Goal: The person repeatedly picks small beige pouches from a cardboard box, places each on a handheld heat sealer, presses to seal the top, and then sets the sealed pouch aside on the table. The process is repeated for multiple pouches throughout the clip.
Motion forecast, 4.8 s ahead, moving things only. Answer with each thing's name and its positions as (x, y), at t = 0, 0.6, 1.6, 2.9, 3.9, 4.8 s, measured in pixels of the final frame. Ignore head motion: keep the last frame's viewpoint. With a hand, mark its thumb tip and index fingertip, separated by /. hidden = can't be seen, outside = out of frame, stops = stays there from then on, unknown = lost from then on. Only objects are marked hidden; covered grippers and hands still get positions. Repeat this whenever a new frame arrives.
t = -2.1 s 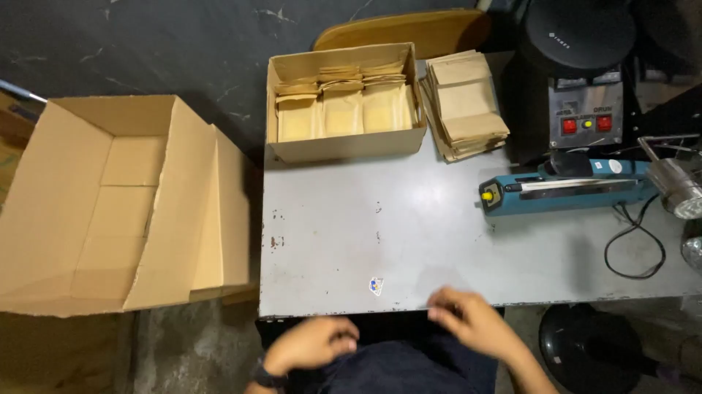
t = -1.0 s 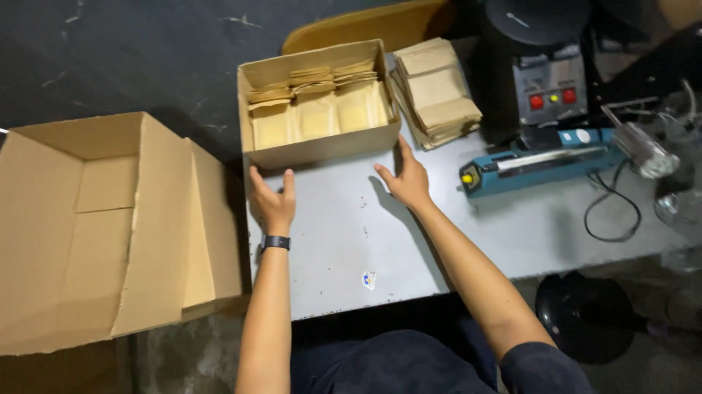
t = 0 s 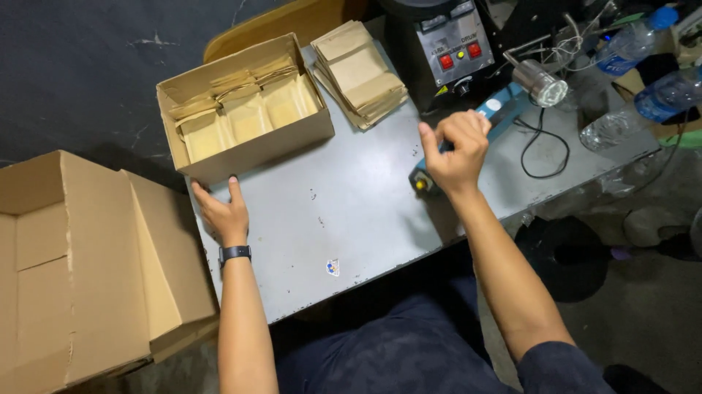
small cardboard box of pouches: (245, 112) (245, 112) (248, 109) (268, 143) (259, 134) (255, 132)
blue heat sealer: (472, 134) (477, 150) stops
left hand: (233, 180)/(194, 181) (231, 180)/(193, 182) (230, 180)/(193, 181) (222, 211)/(216, 218) (231, 210)/(182, 200) (304, 138)/(290, 101)
right hand: (420, 123)/(439, 149) (442, 185)/(453, 203) (311, 144)/(333, 113) (333, 192)/(351, 155) (324, 165)/(343, 137) (322, 164)/(345, 130)

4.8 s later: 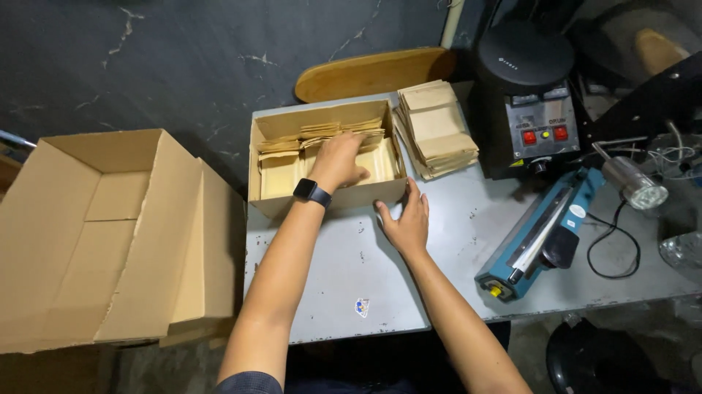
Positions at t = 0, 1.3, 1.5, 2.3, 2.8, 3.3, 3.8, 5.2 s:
small beige pouch: (375, 163) (411, 294) (414, 294) (491, 216) (505, 224) (510, 224) (508, 222) (504, 229)
left hand: (368, 176)/(364, 140) (393, 323)/(391, 299) (385, 297)/(386, 288) (493, 211)/(477, 188) (510, 220)/(487, 188) (511, 220)/(494, 193) (514, 222)/(494, 189) (497, 218)/(480, 202)
right hand: (378, 205)/(409, 180) (413, 311)/(421, 309) (421, 323)/(430, 323) (605, 244)/(614, 231) (556, 225)/(588, 199) (542, 231)/(581, 202) (522, 240)/(565, 209) (524, 241)/(561, 208)

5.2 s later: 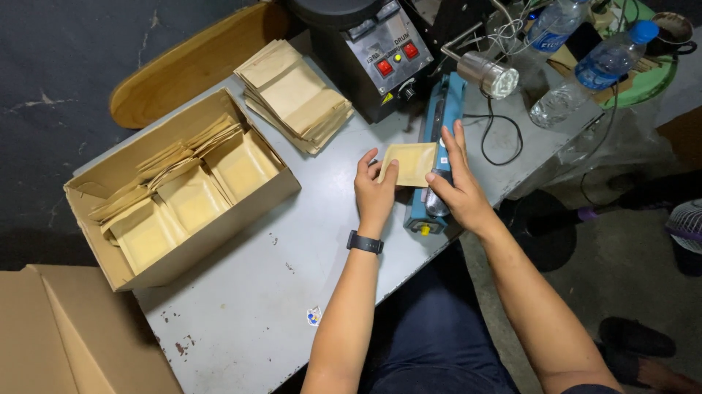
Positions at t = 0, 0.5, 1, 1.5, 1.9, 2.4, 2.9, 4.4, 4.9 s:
small beige pouch: (409, 165) (409, 165) (410, 164) (409, 165) (408, 164) (393, 157) (397, 150) (408, 159) (407, 158)
left hand: (395, 162)/(374, 152) (396, 164)/(375, 153) (397, 165)/(376, 153) (397, 165)/(377, 153) (403, 167)/(377, 147) (385, 168)/(376, 151) (393, 165)/(383, 150) (400, 171)/(378, 135) (399, 171)/(378, 135)
right hand: (428, 175)/(444, 127) (429, 174)/(444, 127) (429, 174)/(444, 127) (429, 174)/(445, 128) (430, 174)/(446, 127) (438, 151)/(454, 105) (455, 135)/(470, 96) (426, 176)/(447, 127) (425, 183)/(443, 131)

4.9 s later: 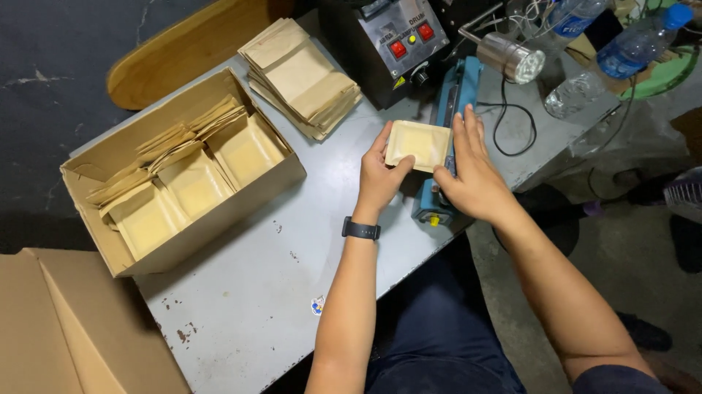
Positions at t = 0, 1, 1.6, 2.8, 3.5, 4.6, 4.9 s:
small beige pouch: (418, 147) (418, 151) (419, 152) (419, 152) (418, 152) (353, 229) (337, 301)
left hand: (409, 159)/(387, 122) (406, 158)/(388, 135) (405, 157)/(389, 139) (406, 157)/(391, 139) (405, 157)/(391, 140) (345, 255)/(336, 241) (331, 301)/(322, 293)
right hand: (438, 172)/(458, 118) (437, 173)/(456, 116) (436, 173)/(456, 118) (435, 171)/(454, 118) (434, 171)/(461, 117) (392, 247)/(409, 199) (334, 268)/(331, 268)

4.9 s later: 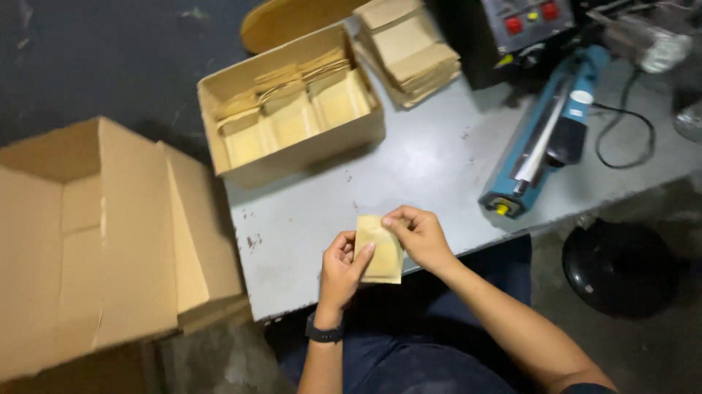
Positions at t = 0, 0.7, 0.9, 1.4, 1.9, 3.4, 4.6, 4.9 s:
small beige pouch: (380, 250) (373, 259) (371, 263) (370, 265) (372, 264) (370, 233) (262, 208) (258, 204)
left hand: (375, 245)/(368, 237) (350, 237)/(351, 253) (356, 240)/(355, 249) (352, 238)/(353, 251) (348, 236)/(350, 253) (375, 257)/(355, 248) (277, 217)/(250, 210) (259, 199)/(239, 193)
right hand: (385, 220)/(383, 221) (377, 231)/(378, 244) (374, 233)/(377, 247) (375, 233)/(378, 252) (374, 234)/(379, 254) (382, 228)/(380, 234) (381, 225)/(377, 225) (381, 226)/(378, 227)

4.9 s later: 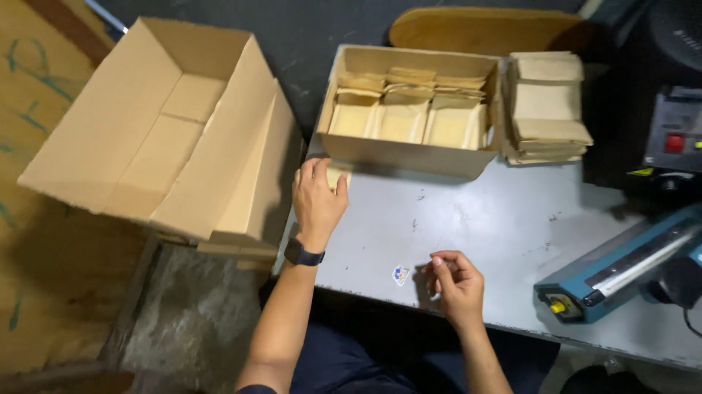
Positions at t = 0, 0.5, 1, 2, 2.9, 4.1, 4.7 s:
small beige pouch: (455, 124) (455, 124) (463, 124) (492, 219) (528, 270) (602, 226) (604, 229)
left hand: (343, 175)/(329, 161) (464, 133)/(450, 116) (454, 126)/(446, 126) (498, 199)/(503, 195) (531, 255)/(536, 245) (626, 224)/(616, 206) (626, 221)/(609, 203)
right hand: (436, 260)/(432, 258) (438, 257)/(434, 260) (441, 257)/(435, 262) (467, 275)/(453, 273) (561, 300)/(563, 286) (635, 349)/(664, 346) (604, 277)/(681, 278)

